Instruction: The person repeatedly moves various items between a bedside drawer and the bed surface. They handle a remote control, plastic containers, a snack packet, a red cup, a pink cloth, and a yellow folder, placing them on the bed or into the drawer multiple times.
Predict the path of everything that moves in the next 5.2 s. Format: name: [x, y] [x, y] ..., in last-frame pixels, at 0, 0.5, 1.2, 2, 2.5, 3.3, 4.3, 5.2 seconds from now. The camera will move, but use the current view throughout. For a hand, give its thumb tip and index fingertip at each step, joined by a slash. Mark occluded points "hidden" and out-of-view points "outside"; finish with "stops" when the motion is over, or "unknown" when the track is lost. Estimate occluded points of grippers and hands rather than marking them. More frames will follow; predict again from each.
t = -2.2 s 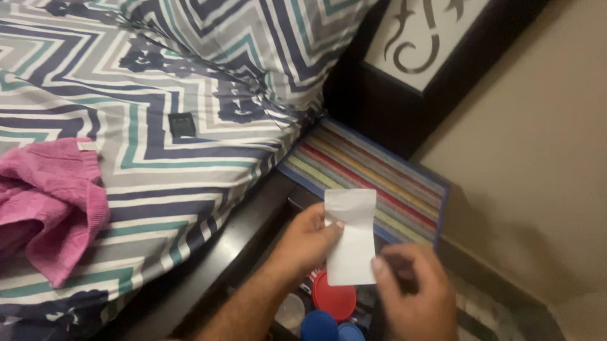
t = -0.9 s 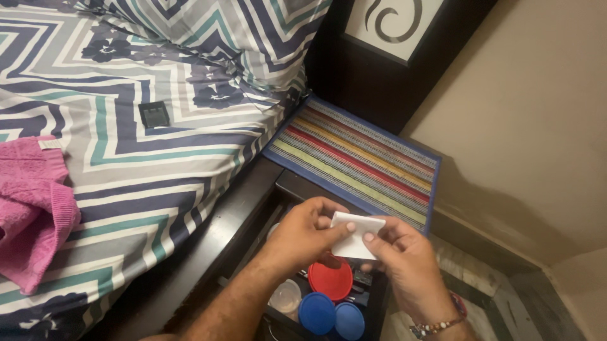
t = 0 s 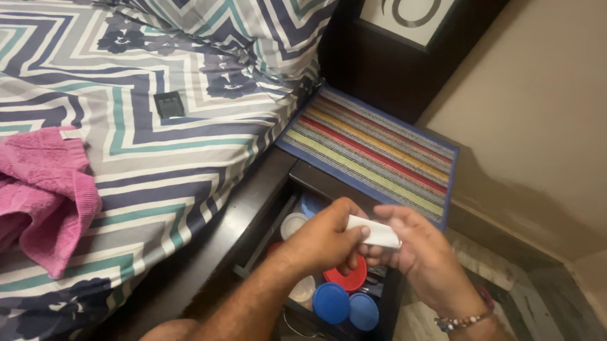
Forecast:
white paper slip: [374, 232] [378, 234] [368, 250] hidden hidden hidden hidden hidden
small black battery cover: [170, 105] [170, 105] [170, 105] [170, 105] [170, 105] [365, 191] [350, 188] [357, 200]
black remote control: hidden [372, 278] hidden hidden hidden hidden hidden [405, 278]
left hand: [366, 231]/[362, 225] [370, 218]/[364, 224] [324, 183]/[314, 181] [318, 177]/[308, 171] [105, 160]/[61, 167] [340, 191]/[339, 185] [339, 190]/[334, 188] [353, 205]/[351, 204]
right hand: [399, 227]/[381, 217] [385, 226]/[386, 221] [383, 256]/[374, 249] [334, 241]/[339, 228] [124, 135]/[139, 94] [356, 222]/[353, 185] [366, 261]/[380, 257] [448, 262]/[428, 277]

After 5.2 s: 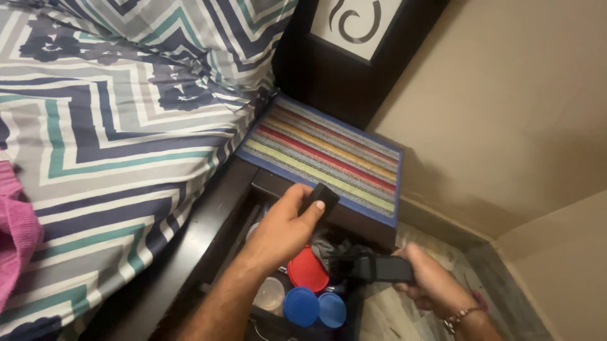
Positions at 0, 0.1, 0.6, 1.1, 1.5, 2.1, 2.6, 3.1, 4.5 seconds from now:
small black battery cover: [322, 200] [323, 202] [340, 246] [335, 247] [331, 243] [321, 241] [340, 236] [347, 253] hidden
black remote control: [372, 268] [375, 265] [380, 252] [372, 246] [367, 236] [369, 237] [370, 230] [370, 222] [335, 205]
left hand: [321, 203]/[319, 203] [323, 204]/[322, 204] [341, 237]/[340, 235] [345, 241]/[337, 242] [337, 229]/[335, 237] [329, 223]/[329, 230] [345, 232]/[344, 231] [350, 234]/[357, 241] [336, 213]/[329, 220]
right hand: [407, 248]/[392, 265] [410, 247]/[395, 264] [413, 218]/[399, 242] [401, 210]/[389, 233] [401, 205]/[396, 228] [404, 204]/[396, 228] [399, 201]/[390, 222] [417, 183]/[385, 190] [326, 241]/[344, 225]

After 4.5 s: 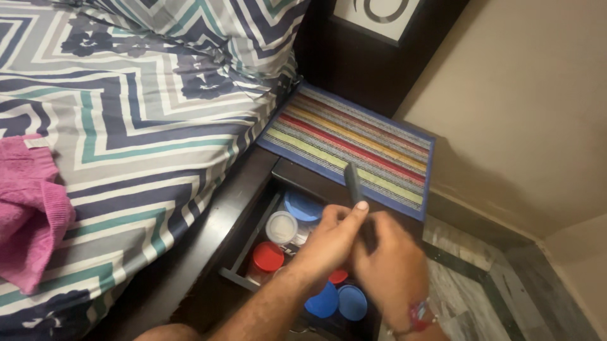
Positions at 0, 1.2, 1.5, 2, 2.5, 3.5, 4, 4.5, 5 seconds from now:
black remote control: [358, 201] [357, 272] [365, 269] [372, 258] hidden hidden hidden hidden hidden
crumpled black plastic bundle: hidden [411, 258] [417, 239] [410, 243] [374, 248] [356, 257] hidden hidden hidden
dark wooden upper drawer: [303, 260] [303, 260] [303, 260] [303, 260] [303, 260] [304, 263] [303, 263] [311, 241] [320, 229]
left hand: [359, 209]/[352, 216] [353, 275]/[352, 272] [366, 268]/[360, 261] [368, 261]/[363, 244] [353, 250]/[342, 227] [280, 271]/[270, 244] [283, 284]/[274, 254] [285, 281]/[278, 244] [294, 263]/[287, 207]
right hand: [348, 238]/[367, 222] [415, 247]/[419, 240] [427, 232]/[428, 226] [419, 236]/[422, 228] [387, 247]/[392, 240] [328, 317]/[329, 283] [341, 302]/[318, 259] [351, 267]/[379, 215] [359, 246]/[382, 216]

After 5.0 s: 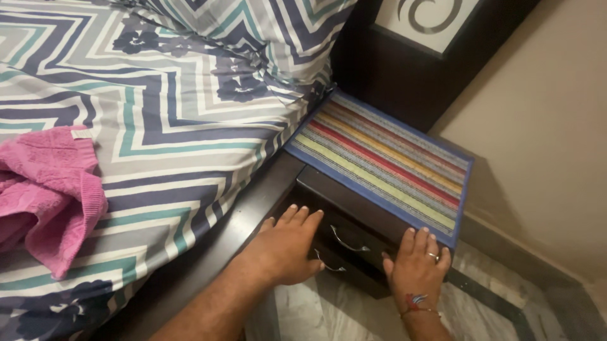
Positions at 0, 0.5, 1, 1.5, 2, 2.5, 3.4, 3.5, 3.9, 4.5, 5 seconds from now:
dark wooden lower drawer: [334, 265] hidden hidden hidden [330, 262] [332, 288] [312, 299] stops
blue snack packet: hidden hidden hidden hidden hidden hidden [335, 314] [335, 314] [342, 313] [359, 322] [407, 184]
left hand: [318, 268]/[315, 210] [330, 188]/[304, 166] [130, 198]/[213, 148] [216, 170]/[281, 163] [309, 194]/[300, 191] [317, 202]/[308, 200] [324, 203]/[312, 199] [325, 203]/[313, 199] [329, 205]/[317, 199] [330, 208]/[318, 199] [334, 207]/[320, 196]
right hand: [385, 257]/[412, 230] [320, 217]/[338, 174] [159, 238]/[163, 176] [277, 202]/[291, 174] [328, 274]/[332, 251] [313, 308]/[321, 281] outside outside [350, 317]/[367, 307] [371, 320]/[370, 304] [423, 175]/[433, 159]

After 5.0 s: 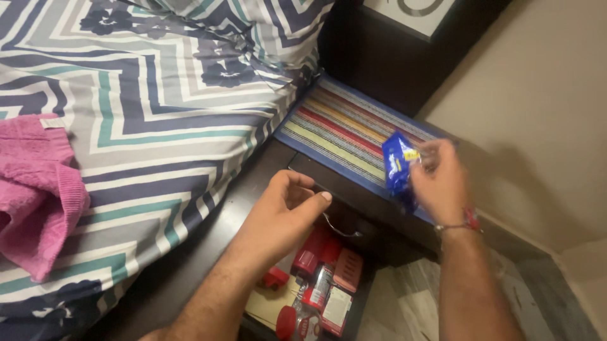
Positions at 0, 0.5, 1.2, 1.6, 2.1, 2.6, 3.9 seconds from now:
blue snack packet: [400, 170] [373, 155] stops
clear jar with red lid: [299, 325] [299, 325] [290, 326] [306, 295] [451, 165] [435, 171] [430, 167]
left hand: [326, 196]/[311, 185] [327, 199]/[311, 187] [321, 202]/[306, 190] [320, 199]/[304, 185] [318, 197]/[307, 183] [327, 198]/[305, 181] [335, 220]/[317, 217]
right hand: [416, 161]/[425, 144] [318, 301]/[313, 279] [286, 340]/[281, 318] [309, 297]/[321, 276] [445, 166]/[481, 161] [423, 189]/[462, 174] [302, 288]/[338, 276]

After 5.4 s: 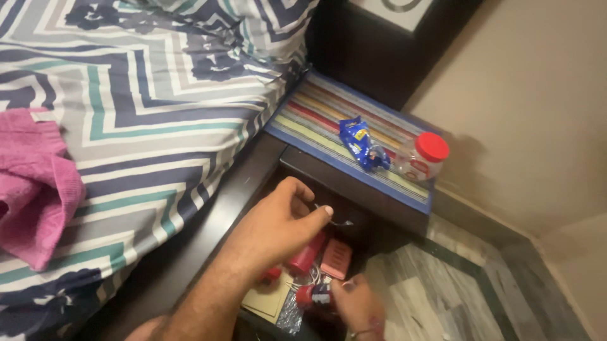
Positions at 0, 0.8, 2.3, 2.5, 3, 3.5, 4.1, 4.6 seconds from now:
red Gillette shaving foam can: [321, 295] [323, 155] [294, 82] stops
dark red cup: [305, 256] [305, 256] [305, 256] [305, 256] hidden hidden [334, 248] [324, 113]
left hand: [329, 212]/[306, 200] [335, 188]/[313, 144] [267, 157]/[231, 128] [285, 159]/[260, 134] [341, 214]/[321, 194] [332, 214]/[317, 197] [302, 187]/[287, 166] [277, 172]/[255, 150]
right hand: [334, 282]/[353, 283] [326, 227]/[334, 173] [292, 103]/[318, 93] [316, 164]/[319, 158] [301, 268]/[313, 253] [290, 261]/[304, 245] [340, 233]/[358, 215] [319, 108]/[337, 97]

